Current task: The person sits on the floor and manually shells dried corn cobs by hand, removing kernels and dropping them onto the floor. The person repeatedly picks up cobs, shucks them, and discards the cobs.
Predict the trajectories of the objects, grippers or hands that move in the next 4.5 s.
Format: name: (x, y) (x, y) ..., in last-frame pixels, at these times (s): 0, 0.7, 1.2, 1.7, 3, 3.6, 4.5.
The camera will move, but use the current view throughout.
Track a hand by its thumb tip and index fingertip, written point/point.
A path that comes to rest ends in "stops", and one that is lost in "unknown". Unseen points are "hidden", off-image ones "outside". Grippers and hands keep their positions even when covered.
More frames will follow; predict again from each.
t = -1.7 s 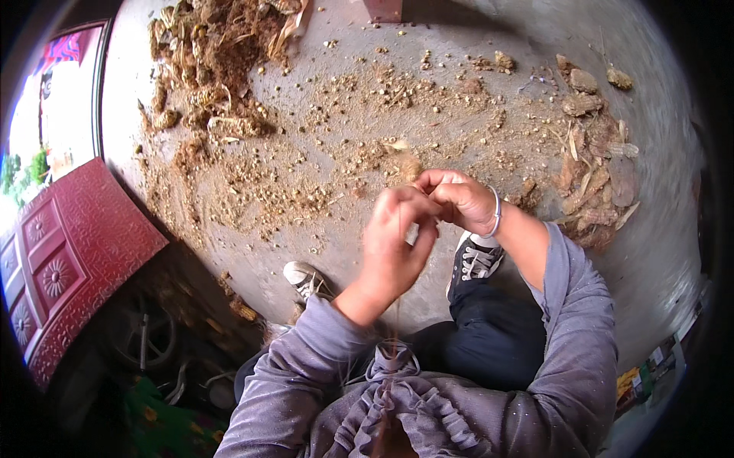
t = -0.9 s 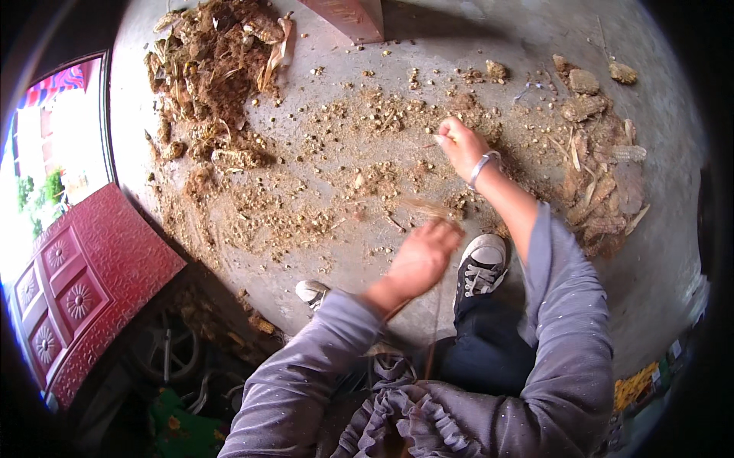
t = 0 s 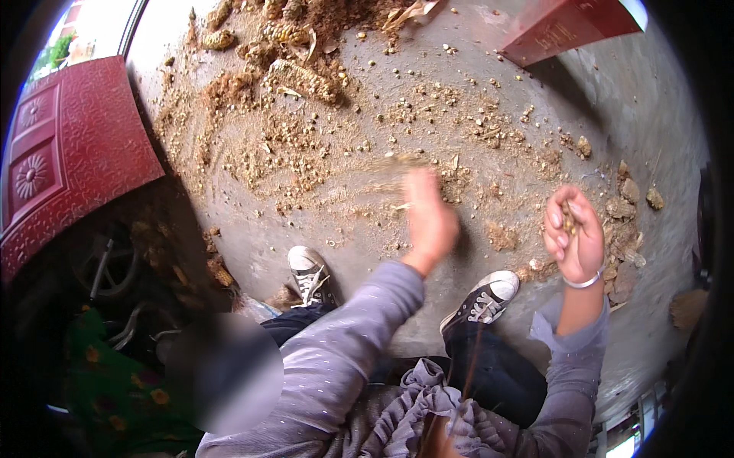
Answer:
dried corn cob with yellow kernels: (306, 81) (306, 81) (306, 81) (306, 81) (297, 75) (314, 233) (460, 289)
left hand: (435, 207)/(429, 173) (513, 187)/(525, 150) (426, 177)/(422, 146) (403, 115)/(398, 101) (323, 100)/(328, 69) (334, 296)/(341, 294) (443, 340)/(431, 271)
right hand: (572, 200)/(563, 201) (558, 261)/(551, 263) stops

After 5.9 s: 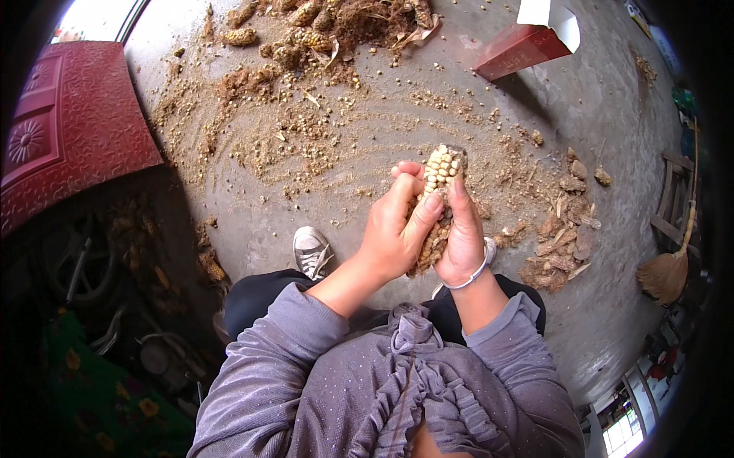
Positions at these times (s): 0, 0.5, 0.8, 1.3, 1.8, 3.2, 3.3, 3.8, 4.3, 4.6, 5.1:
dried corn cob with yellow kernels: (438, 204) (431, 213) (425, 218) (423, 215) (422, 235) (426, 228) (429, 230) (444, 221) (458, 217) (525, 206) (545, 209)
left hand: (437, 200)/(428, 200) (411, 174)/(422, 176) (413, 177)/(420, 185) (402, 175)/(407, 187) (408, 169)/(412, 182) (401, 165)/(421, 170) (420, 177)/(424, 175) (399, 144)/(430, 162) (431, 160)/(451, 172) (506, 41)/(515, 65) outside
right hand: (459, 176)/(420, 167) (455, 185)/(422, 164) (430, 199)/(416, 164) (433, 200)/(413, 183) (450, 190)/(413, 205) (450, 198)/(419, 199) (456, 196)/(426, 200) (467, 201)/(438, 196) (484, 191)/(459, 191) (553, 183)/(522, 181) (565, 188)/(544, 184)

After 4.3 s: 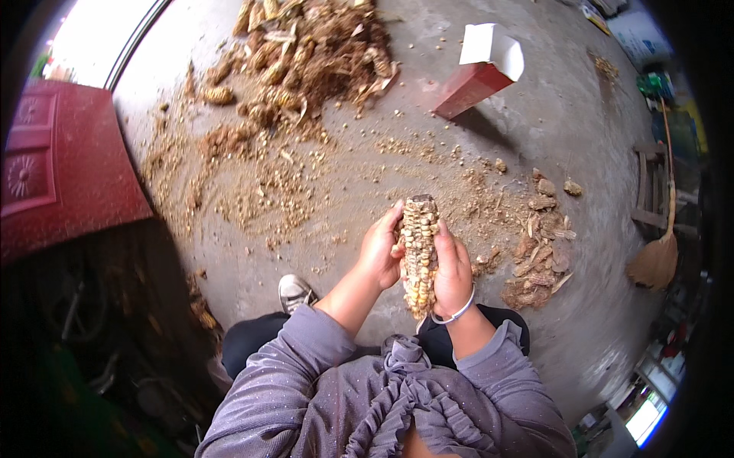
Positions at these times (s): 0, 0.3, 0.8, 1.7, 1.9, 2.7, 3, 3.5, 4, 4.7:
dried corn cob with yellow kernels: (420, 254) (478, 235) (500, 234) (491, 221) (474, 217) (315, 234) (322, 250) (336, 254) (325, 259) (333, 260)
left hand: (393, 205)/(412, 214) (446, 87)/(456, 109) (506, 27)/(495, 25) (472, 84)/(472, 49) (453, 167)/(443, 128) (264, 213)/(280, 208) (272, 212)/(294, 208) unknown
right hand: (438, 228)/(416, 231) (505, 209)/(472, 214) (520, 211)/(497, 211) (520, 202)/(491, 199) (507, 201)/(479, 197) (356, 239)/(356, 215) (339, 253)/(341, 249) (361, 241)/(357, 252) (346, 253)/(339, 260) (351, 251)/(342, 259)

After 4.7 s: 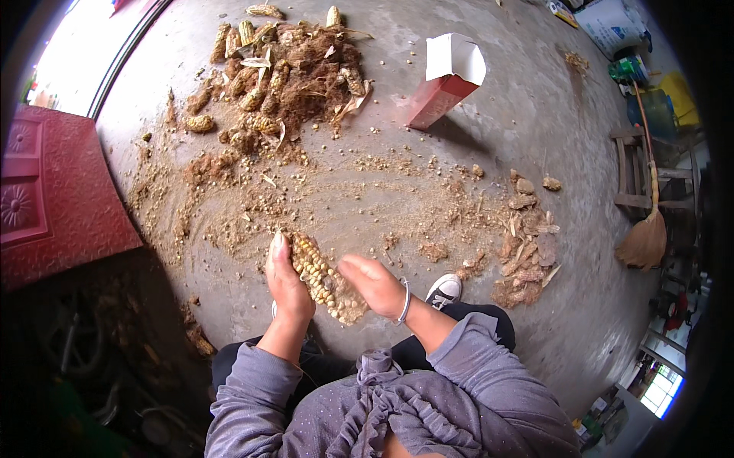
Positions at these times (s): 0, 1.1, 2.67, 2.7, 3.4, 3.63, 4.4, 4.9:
dried corn cob with yellow kernels: (323, 277) (348, 236) (378, 235) (377, 236) (385, 226) (382, 227) (426, 231) (436, 245)
left hand: (274, 241)/(296, 235) (312, 231)/(324, 224) (363, 255)/(359, 258) (361, 254)/(358, 257) (372, 269)/(358, 256) (371, 270)/(363, 261) (390, 244)/(401, 255) (387, 224)/(402, 222)
right hand: (339, 267)/(332, 276) (359, 248)/(346, 249) (401, 232)/(366, 242) (401, 232)/(366, 241) (399, 239)/(372, 246) (399, 227)/(371, 244) (448, 219)/(422, 226) (471, 227)/(425, 255)

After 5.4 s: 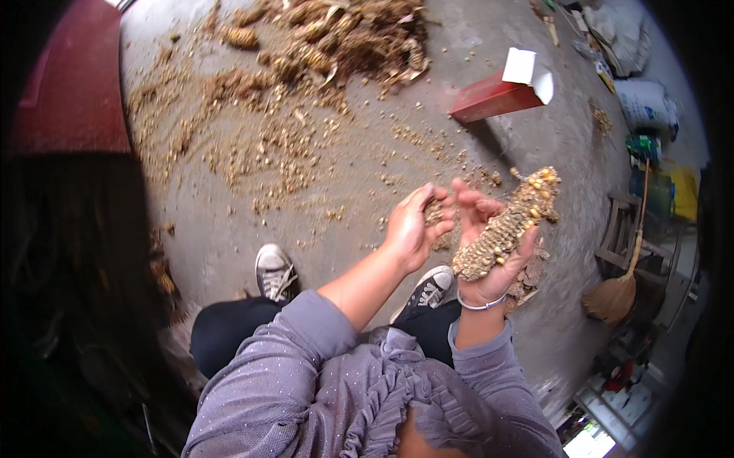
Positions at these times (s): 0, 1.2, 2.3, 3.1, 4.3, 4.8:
dried corn cob with yellow kernels: (507, 224) (519, 198) (358, 219) (366, 215) (375, 219) (380, 204)
left hand: (427, 186)/(442, 193) (505, 205)/(485, 163) (320, 159)/(342, 169) (336, 163)/(350, 171) (343, 157)/(364, 159) (340, 147)/(367, 142)
right hand: (539, 230)/(481, 205) (529, 200)/(513, 181) (385, 243)/(380, 241) (398, 223)/(381, 240) (396, 228)/(385, 242) (425, 218)/(400, 234)

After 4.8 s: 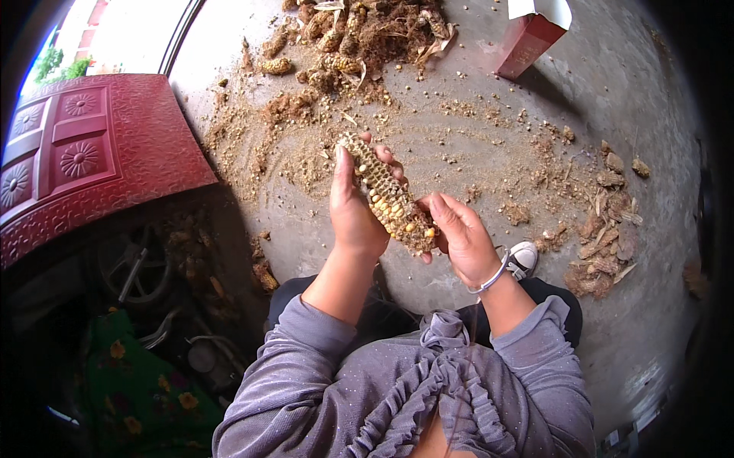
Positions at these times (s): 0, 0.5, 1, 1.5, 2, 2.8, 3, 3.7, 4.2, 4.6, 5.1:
dried corn cob with yellow kernels: (387, 194) (385, 198) (391, 203) (401, 211) (406, 203) (419, 206) (402, 207) (406, 210) (410, 206) (393, 201) (397, 201)
left hand: (338, 151)/(367, 138) (336, 156)/(362, 151) (353, 160)/(380, 166) (367, 163)/(390, 171) (388, 170)/(399, 175) (377, 165)/(410, 170) (366, 158)/(382, 172) (389, 169)/(395, 182) (376, 164)/(394, 170) (350, 157)/(369, 166) (359, 158)/(379, 171)
right hand: (435, 200)/(416, 219) (428, 206)/(420, 214) (423, 211)/(424, 218) (425, 207)/(417, 218) (414, 211)/(415, 211) (457, 179)/(438, 190) (434, 197)/(426, 208) (413, 207)/(416, 213) (447, 191)/(425, 189) (413, 214)/(419, 212) (415, 208)/(417, 209)

